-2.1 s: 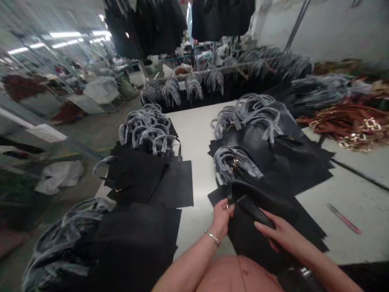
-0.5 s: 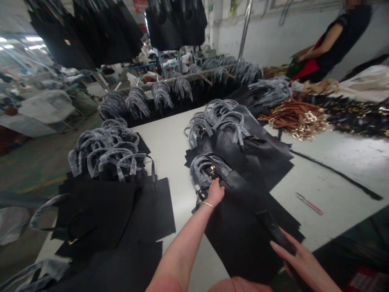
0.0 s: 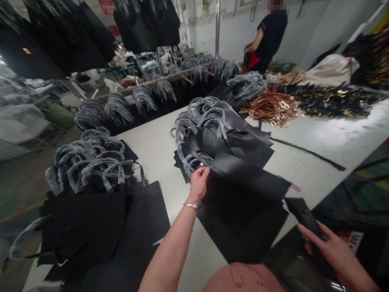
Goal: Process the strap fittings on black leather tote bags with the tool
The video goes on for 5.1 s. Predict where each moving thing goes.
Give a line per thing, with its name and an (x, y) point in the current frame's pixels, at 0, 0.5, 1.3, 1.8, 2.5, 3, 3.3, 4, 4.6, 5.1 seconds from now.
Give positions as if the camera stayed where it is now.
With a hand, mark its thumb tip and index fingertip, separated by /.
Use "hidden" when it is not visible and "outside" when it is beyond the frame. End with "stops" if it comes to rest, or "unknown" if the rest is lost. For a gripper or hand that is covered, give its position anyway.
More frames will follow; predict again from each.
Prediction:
black handheld thread trimmer: (307, 220) (269, 213) (224, 204) (224, 201) (215, 213) (201, 218) (204, 226) (226, 213) (234, 217) (225, 214)
black leather tote panel with strap: (243, 191) (228, 231) (220, 234) (221, 231) (220, 230) (223, 228) (226, 227) (218, 233) (222, 228) (220, 230)
left hand: (210, 168)/(212, 171) (181, 190)/(185, 197) (218, 233)/(216, 221) (218, 233)/(216, 220) (218, 234)/(219, 222) (222, 238)/(225, 233) (222, 239)/(224, 233) (197, 210)/(197, 203) (203, 193)/(201, 191) (199, 198)/(198, 197)

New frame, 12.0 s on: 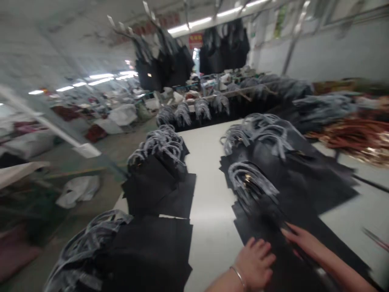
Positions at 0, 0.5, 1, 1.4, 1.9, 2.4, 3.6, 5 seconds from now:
black handheld thread trimmer: hidden hidden (267, 229) (270, 231) (260, 238) (264, 231) (253, 237) (258, 225)
black leather tote panel with strap: (286, 247) (286, 247) (286, 247) (286, 247) (286, 247) (286, 247) (279, 247) (294, 261)

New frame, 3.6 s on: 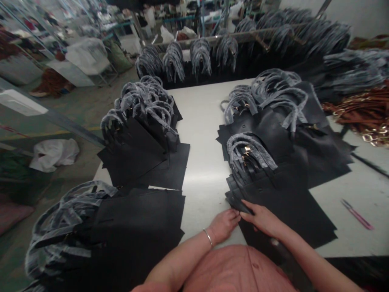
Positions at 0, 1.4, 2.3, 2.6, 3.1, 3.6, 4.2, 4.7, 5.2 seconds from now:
black handheld thread trimmer: (244, 208) (250, 197) (260, 208) (257, 206) (253, 201) (254, 189) (252, 201) (293, 201) (325, 227)
black leather tote panel with strap: (275, 223) (281, 229) (280, 224) (280, 224) (278, 222) (281, 218) (281, 221) (283, 228) (279, 219)
left hand: (239, 223)/(243, 220) (249, 236)/(253, 232) (234, 186)/(235, 185) (235, 186)/(232, 187) (241, 206)/(242, 206) (246, 218)/(251, 214) (248, 221)/(252, 219) (260, 219)/(265, 214) (272, 223)/(276, 209)
right hand: (242, 212)/(241, 202) (248, 202)/(248, 194) (258, 210)/(255, 201) (255, 208)/(253, 199) (253, 205)/(251, 197) (251, 192)/(250, 185) (249, 204)/(248, 195) (289, 204)/(289, 196) unknown

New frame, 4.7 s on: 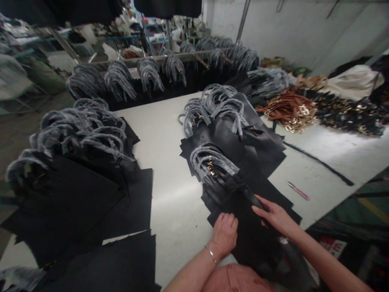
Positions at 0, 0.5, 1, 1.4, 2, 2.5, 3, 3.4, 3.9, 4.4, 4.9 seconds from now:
black handheld thread trimmer: (255, 201) (282, 216) (312, 233) (318, 219) (322, 211) (323, 220) (317, 216) (319, 215) (313, 209) (319, 215) (322, 227)
black leather tote panel with strap: (254, 231) (248, 224) (238, 220) (238, 224) (235, 227) (234, 224) (235, 226) (236, 224) (234, 224) (231, 225) (227, 225)
left hand: (236, 229)/(238, 221) (246, 229)/(246, 213) (230, 222)/(235, 210) (228, 222)/(234, 211) (232, 216)/(236, 211) (277, 198)/(278, 192) (277, 201)/(277, 199) (278, 202)/(278, 200) (279, 203)/(278, 200) (281, 205)/(278, 200) (282, 199)/(279, 197)

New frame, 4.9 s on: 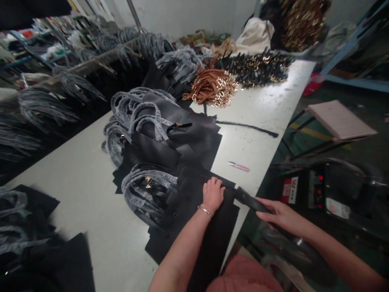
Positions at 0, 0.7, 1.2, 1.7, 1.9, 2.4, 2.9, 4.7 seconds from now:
black handheld thread trimmer: (253, 204) (257, 196) (242, 183) (223, 204) (214, 215) (210, 222) (210, 218) hidden
black leather tote panel with strap: (194, 237) (193, 235) (194, 237) (209, 236) (205, 235) (205, 235) (205, 235) hidden
left hand: (225, 187)/(222, 186) (225, 186)/(226, 184) (224, 189)/(226, 189) (211, 210)/(214, 200) (157, 197)/(157, 189) (156, 194)/(155, 189) (153, 192)/(153, 188) unknown
right hand: (255, 210)/(248, 198) (257, 204)/(253, 191) (244, 189)/(241, 181) unknown

